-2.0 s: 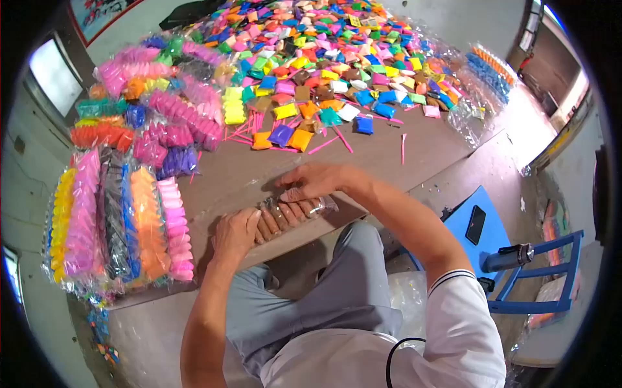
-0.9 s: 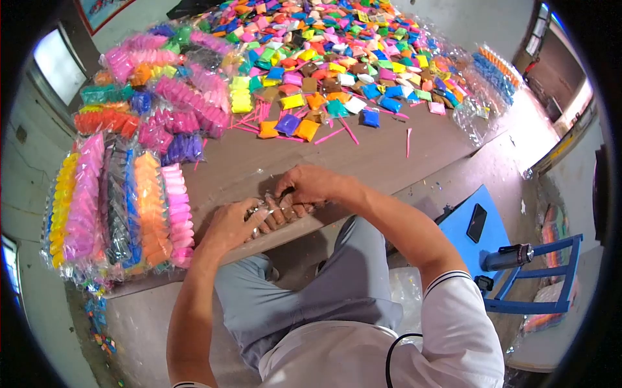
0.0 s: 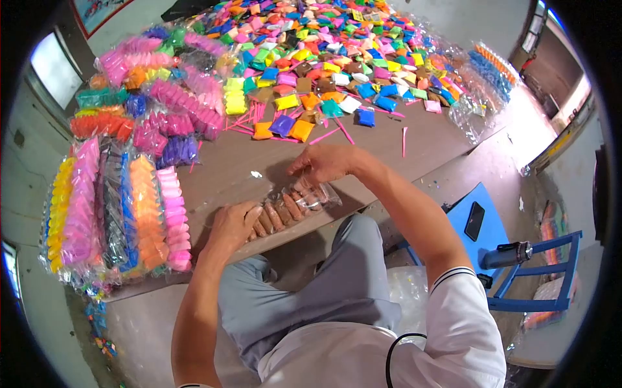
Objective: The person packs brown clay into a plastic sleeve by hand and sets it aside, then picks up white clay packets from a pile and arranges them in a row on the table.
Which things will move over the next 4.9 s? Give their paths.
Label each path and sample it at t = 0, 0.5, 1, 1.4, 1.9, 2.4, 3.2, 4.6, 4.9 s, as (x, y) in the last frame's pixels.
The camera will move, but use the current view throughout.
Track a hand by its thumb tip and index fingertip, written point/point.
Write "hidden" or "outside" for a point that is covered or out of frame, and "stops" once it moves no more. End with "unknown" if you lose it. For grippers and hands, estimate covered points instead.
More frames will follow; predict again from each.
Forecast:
clear plastic sleeve of brown clay packets: (278, 212) (280, 212) (280, 212) (280, 214) (271, 218) (269, 219) (273, 216) (260, 223) (260, 221)
left hand: (257, 209)/(255, 213) (259, 209)/(256, 215) (259, 208)/(256, 214) (259, 208)/(256, 214) (258, 207)/(260, 216) (258, 223)/(254, 214) (259, 218)/(255, 215) (215, 217)/(209, 210) (203, 228)/(194, 218)
right hand: (301, 184)/(290, 174) (310, 189)/(298, 184) (314, 187)/(312, 185) (315, 193)/(311, 183) (281, 215)/(275, 200) (277, 205)/(276, 194) (266, 182)/(263, 176) (284, 220)/(281, 215) (284, 220)/(280, 213)

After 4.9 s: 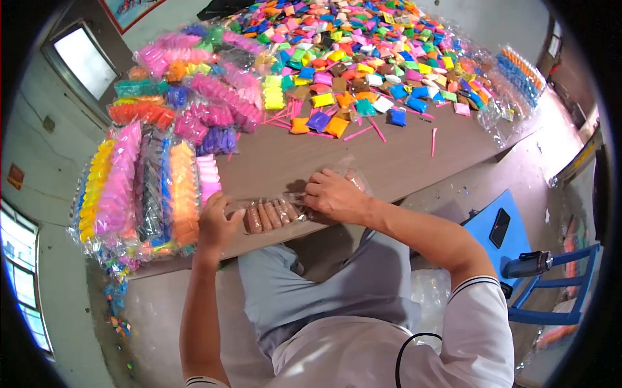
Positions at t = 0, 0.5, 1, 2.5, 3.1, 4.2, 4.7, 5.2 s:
clear plastic sleeve of brown clay packets: (294, 208) (297, 207) (295, 210) (311, 202) (311, 201) (305, 202) (307, 201) (310, 200)
left hand: (239, 211)/(231, 202) (237, 207)/(234, 203) (252, 235)/(250, 229) (258, 233)/(257, 229) stops
right hand: (316, 208)/(313, 201) (316, 205)/(314, 202) (317, 205)/(315, 201) (347, 142)/(360, 168) (362, 144)/(366, 165) (356, 155)/(357, 162) (354, 163)/(359, 170) (357, 167)/(364, 167)

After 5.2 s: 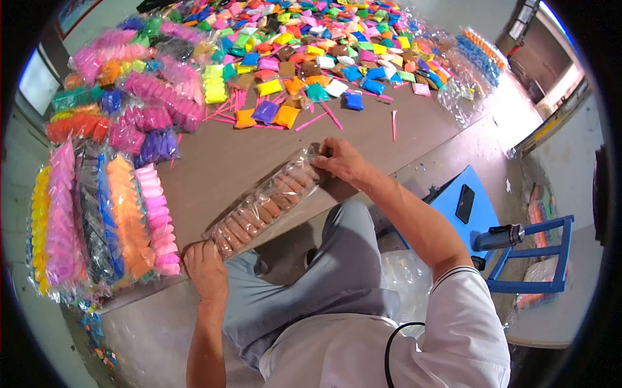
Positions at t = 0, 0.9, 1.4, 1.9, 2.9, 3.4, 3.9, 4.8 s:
clear plastic sleeve of brown clay packets: (265, 204) (259, 210) (258, 211) (241, 212) (252, 187) (255, 181) (245, 194) (263, 184)
left hand: (216, 249)/(212, 244) (215, 248)/(211, 243) (215, 248)/(211, 243) (202, 240)/(202, 240) (186, 214)/(195, 224) (193, 210)/(197, 224) (201, 220)/(204, 228) (201, 210)/(209, 226)
right hand: (314, 160)/(322, 159) (286, 198)/(274, 185) (295, 213)/(282, 187) (274, 195)/(272, 178) (230, 218)/(215, 184) (214, 234)/(194, 195) (246, 181)/(238, 150) (346, 131)/(349, 152)

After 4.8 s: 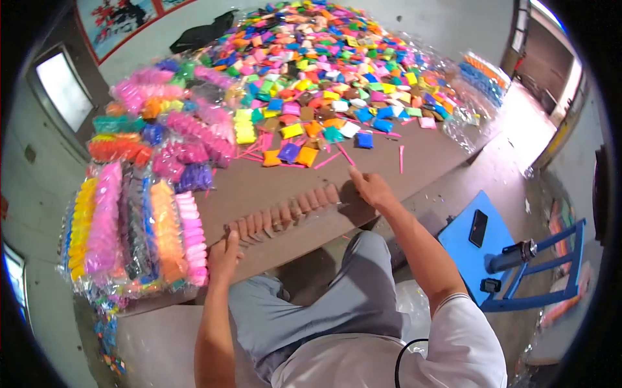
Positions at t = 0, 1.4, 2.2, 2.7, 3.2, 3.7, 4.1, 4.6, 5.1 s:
clear plastic sleeve of brown clay packets: (286, 212) (265, 221) (199, 258) (183, 261) (143, 249) (111, 225) (102, 218) stops
left hand: (233, 232)/(238, 247) (229, 247)/(235, 258) (184, 307)/(195, 312) (182, 316)/(187, 319) (154, 315)/(168, 314) (115, 281)/(135, 294) (95, 256)/(117, 268) (112, 261)/(128, 267) (148, 302)/(174, 315)
right hand: (355, 167)/(360, 186) (317, 188)/(317, 195) (254, 190)/(253, 188) (221, 193)/(224, 191) (161, 170)/(173, 173) (122, 168)/(130, 169) (108, 166)/(117, 162) (113, 143)/(130, 135) (117, 209)/(118, 186)

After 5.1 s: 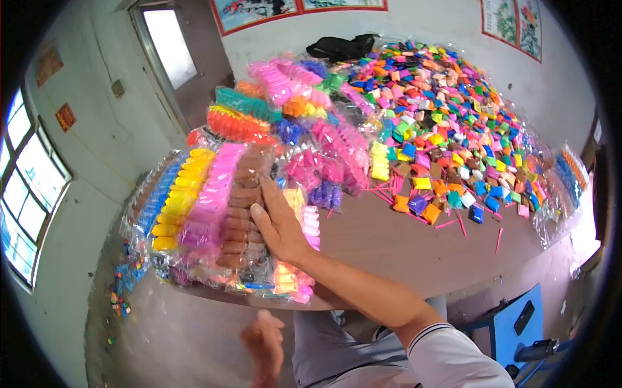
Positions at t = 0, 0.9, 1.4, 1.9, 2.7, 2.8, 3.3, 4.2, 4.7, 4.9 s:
left hand: (255, 311)/(276, 329) (390, 246)/(383, 249) (379, 247)/(373, 248) (378, 247)/(372, 250) stops
right hand: (259, 206)/(263, 179) (452, 265)/(454, 264) (451, 266)/(453, 266) (451, 266)/(453, 266) (450, 268)/(453, 268) (449, 267)/(452, 267) (453, 265)/(456, 266) stops

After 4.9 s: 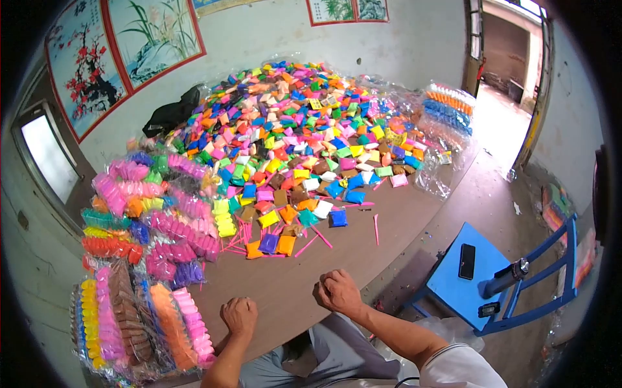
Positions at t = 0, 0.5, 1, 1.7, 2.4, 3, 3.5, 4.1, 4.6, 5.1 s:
blue clay packet: (355, 197) (355, 197) (355, 197) (354, 194) (290, 276) (334, 232) (364, 200) stops
white clay packet: (323, 209) (323, 209) (323, 209) (323, 209) (323, 209) (323, 209) (322, 211) (251, 293) (244, 303) (242, 305)
right hand: (321, 288)/(324, 284) (321, 288)/(325, 286) (349, 235)/(350, 232) (350, 203)/(356, 195) (284, 271)/(289, 267) (351, 187)/(356, 179) (320, 218)/(325, 200) (248, 294)/(249, 289) (251, 299)/(251, 294) (245, 302)/(246, 303)

